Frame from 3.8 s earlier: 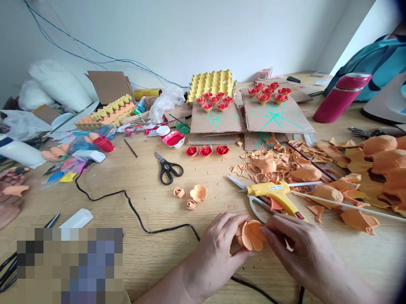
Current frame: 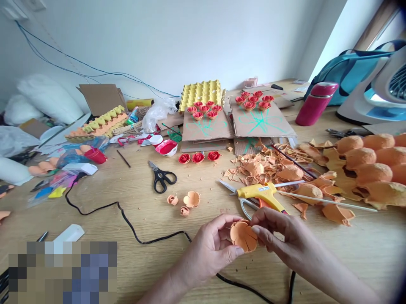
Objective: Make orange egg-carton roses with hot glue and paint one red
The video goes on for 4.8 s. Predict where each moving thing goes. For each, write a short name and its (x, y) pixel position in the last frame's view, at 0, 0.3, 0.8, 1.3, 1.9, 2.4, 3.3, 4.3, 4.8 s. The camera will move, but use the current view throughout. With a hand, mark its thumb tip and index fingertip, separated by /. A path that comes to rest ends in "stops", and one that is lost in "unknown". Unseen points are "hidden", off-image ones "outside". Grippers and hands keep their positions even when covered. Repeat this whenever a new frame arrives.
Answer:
orange egg-carton outer petal cup: (240, 236) (240, 237) (232, 241) (233, 241) (235, 242) (229, 237) (228, 237) (225, 236) (230, 238)
orange egg-carton inner petal cup: (244, 236) (244, 237) (235, 242) (235, 243) (237, 243) (232, 238) (230, 239) (226, 237) (231, 240)
left hand: (250, 252)/(246, 224) (248, 253)/(245, 225) (235, 242)/(240, 234) (233, 244)/(242, 238) (234, 242)/(243, 240) (229, 232)/(239, 228) (229, 238)/(237, 231) (224, 231)/(228, 228) (233, 238)/(233, 232)
right hand: (250, 226)/(253, 238) (249, 226)/(252, 236) (247, 236)/(250, 247) (244, 251)/(247, 246) (243, 247)/(246, 245) (244, 238)/(241, 238) (241, 240)/(237, 235) (251, 229)/(266, 246) (239, 242)/(236, 243)

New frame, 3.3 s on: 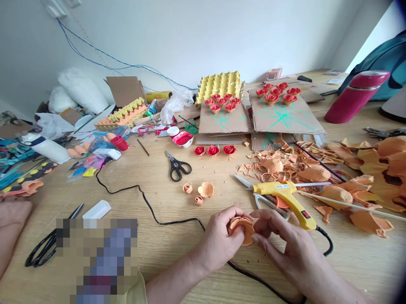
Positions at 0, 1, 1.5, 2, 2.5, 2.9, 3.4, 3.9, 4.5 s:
orange egg-carton outer petal cup: (241, 229) (238, 227) (243, 230) (244, 238) (248, 241) (241, 230) (240, 228) (233, 215) (232, 215)
orange egg-carton inner petal cup: (243, 231) (238, 228) (244, 232) (246, 239) (249, 242) (241, 229) (240, 227) (233, 214) (232, 214)
yellow hot glue gun: (280, 190) (280, 190) (280, 190) (280, 190) (280, 190) (279, 191) (278, 188) (290, 179) (299, 179)
left hand: (242, 230)/(250, 224) (238, 223)/(241, 221) (246, 230)/(246, 225) (244, 243)/(258, 237) (240, 236)/(254, 240) (231, 220)/(245, 215) (238, 218)/(240, 210) (245, 230)/(239, 206) (196, 198)/(195, 195)
right hand: (255, 233)/(251, 228) (267, 224)/(282, 243) (253, 235)/(250, 235) (255, 233)/(249, 233) (255, 234)/(249, 238) (285, 203)/(288, 193) (281, 200)/(292, 196) (294, 199)/(286, 201) (307, 203)/(289, 207)

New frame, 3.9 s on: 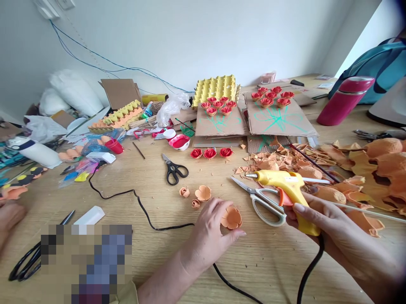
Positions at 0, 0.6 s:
yellow hot glue gun: (285, 182) (295, 181)
left hand: (243, 234)/(237, 209) (193, 202)/(192, 199)
right hand: (290, 201)/(282, 204) (303, 206)/(285, 209)

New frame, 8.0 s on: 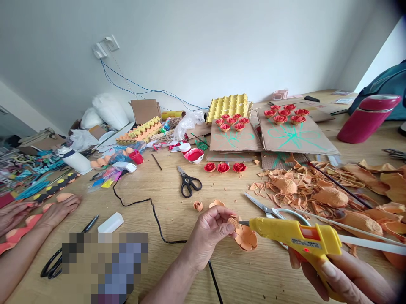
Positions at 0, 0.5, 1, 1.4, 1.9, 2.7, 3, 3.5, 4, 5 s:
orange egg-carton outer petal cup: (246, 239) (246, 239) (246, 239) (246, 239) (246, 239) (246, 239) (246, 236) (261, 258) (259, 259) (256, 257)
orange egg-carton inner petal cup: (246, 238) (246, 238) (246, 238) (246, 238) (246, 238) (246, 238) (246, 235) (263, 258) (261, 259) (258, 257)
yellow hot glue gun: hidden hidden (299, 214) (291, 209) (282, 213) stops
small rolled orange rosebud: (232, 224) (230, 217) (202, 197) (208, 195) (230, 217) (265, 256) (279, 243) (272, 251) (266, 258) (262, 259)
left hand: (237, 225)/(234, 218) (231, 217)/(229, 215) (197, 197)/(200, 197) (198, 194)/(196, 190) (228, 220)/(232, 211) (267, 264)/(262, 251) (247, 253)/(238, 226) (262, 278)/(263, 248) (270, 288)/(266, 254) (271, 289)/(266, 252)

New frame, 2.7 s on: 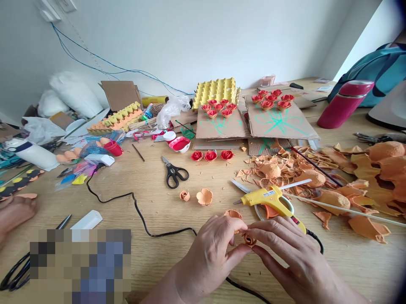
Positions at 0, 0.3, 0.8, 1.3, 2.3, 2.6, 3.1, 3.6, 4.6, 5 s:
orange egg-carton outer petal cup: (233, 215) (233, 223) (247, 242) (246, 243) (243, 243) (244, 243) (247, 243) stops
orange egg-carton inner petal cup: (233, 215) (233, 221) (248, 241) (247, 243) (245, 243) (245, 242) (248, 243) stops
small rolled orange rosebud: (250, 239) (263, 226) (256, 234) (251, 240) stops
left hand: (252, 247)/(247, 235) (234, 238)/(225, 213) (247, 258)/(248, 231) (254, 266)/(251, 236) (255, 266)/(251, 235) (257, 268)/(252, 236) (258, 269)/(251, 234) (258, 271)/(252, 234) (258, 268)/(251, 236) (257, 267)/(252, 237)
right hand: (256, 247)/(246, 240) (270, 233)/(258, 220) (265, 240)/(249, 228) (257, 245)/(247, 246) (253, 246)/(243, 245) (253, 243)/(242, 243) (258, 242)/(246, 238) (253, 246)/(242, 243) (252, 245)/(242, 243) (264, 236)/(250, 227)

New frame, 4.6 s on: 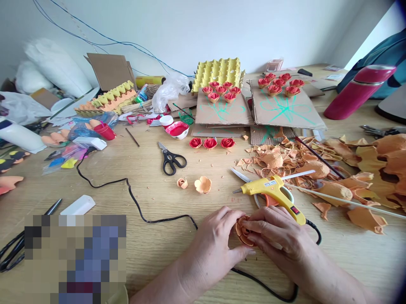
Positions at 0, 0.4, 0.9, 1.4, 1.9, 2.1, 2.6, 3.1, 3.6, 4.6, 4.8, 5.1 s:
orange egg-carton outer petal cup: (244, 232) (247, 231) (246, 232) (210, 193) (199, 163) (202, 165) stops
orange egg-carton inner petal cup: (245, 231) (247, 230) (246, 231) (210, 192) (199, 162) (202, 164) stops
yellow hot glue gun: (267, 186) (267, 186) (267, 186) (267, 186) (269, 187) (270, 187) (270, 187) (271, 188) (273, 187) stops
small rolled orange rosebud: (246, 230) (247, 230) (245, 231) (210, 192) (199, 162) (202, 164) stops
small rolled orange rosebud: (182, 183) (182, 183) (182, 183) (182, 183) (182, 183) (182, 183) (182, 182) (188, 202) (190, 202) (194, 203) stops
nested orange egg-carton petal cups: (203, 185) (203, 185) (203, 185) (203, 185) (203, 185) (203, 185) (203, 185) (203, 185) (205, 187) (265, 234) (262, 235) (265, 232)
left hand: (254, 255)/(249, 224) (253, 253)/(250, 225) (249, 254)/(248, 223) (208, 203)/(210, 182) (199, 170)/(199, 160) (203, 172)/(202, 163) (184, 185)/(189, 178) (188, 204)/(195, 191) (203, 194)/(211, 179) (248, 241)/(258, 242) (245, 241)/(258, 247) (240, 235)/(251, 245)
right hand: (250, 233)/(240, 231) (263, 225)/(250, 216) (281, 209)/(270, 203) (280, 208)/(270, 203) (281, 207)/(271, 197) (279, 207)/(270, 201) (280, 207)/(269, 197) (282, 208)/(271, 196) (285, 208)/(273, 197) (275, 247)/(252, 233) (272, 252)/(249, 236) (275, 250)/(253, 234)

